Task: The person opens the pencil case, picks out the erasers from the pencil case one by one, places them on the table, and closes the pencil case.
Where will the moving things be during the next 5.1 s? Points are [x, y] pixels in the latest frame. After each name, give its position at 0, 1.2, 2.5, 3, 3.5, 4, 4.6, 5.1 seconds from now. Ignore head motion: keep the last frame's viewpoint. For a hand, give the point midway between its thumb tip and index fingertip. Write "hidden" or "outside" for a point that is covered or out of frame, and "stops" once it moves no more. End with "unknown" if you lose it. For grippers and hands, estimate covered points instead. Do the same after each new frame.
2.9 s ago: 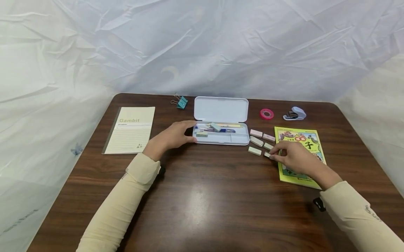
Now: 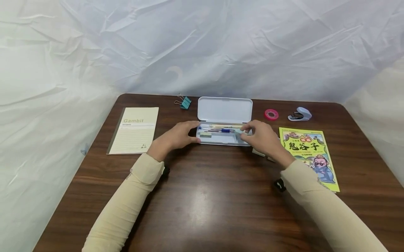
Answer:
light blue eraser: [240, 132] [258, 160] hidden hidden hidden hidden hidden [258, 160]
olive green eraser: [206, 137] [206, 137] [206, 137] [206, 137] [206, 137] [205, 136] [206, 136] [219, 135]
right hand: [244, 134] [260, 162] [210, 132] [210, 135] [209, 135] [208, 136] [209, 136] [225, 135]

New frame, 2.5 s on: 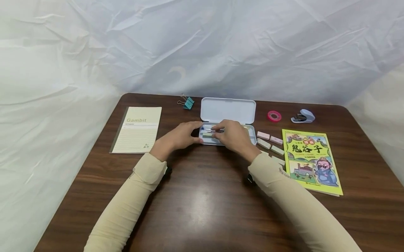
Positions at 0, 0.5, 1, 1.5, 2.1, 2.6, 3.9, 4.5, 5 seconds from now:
olive green eraser: [208, 137] [208, 137] [208, 137] [208, 137] [209, 136] [222, 136] [273, 169] stops
left hand: [205, 131] [205, 131] [205, 131] [204, 131] [205, 131] [205, 131] [204, 131] [204, 131] [205, 109]
right hand: [213, 132] [212, 136] [212, 136] [211, 136] [212, 137] [228, 136] [279, 174] [275, 169] [262, 107]

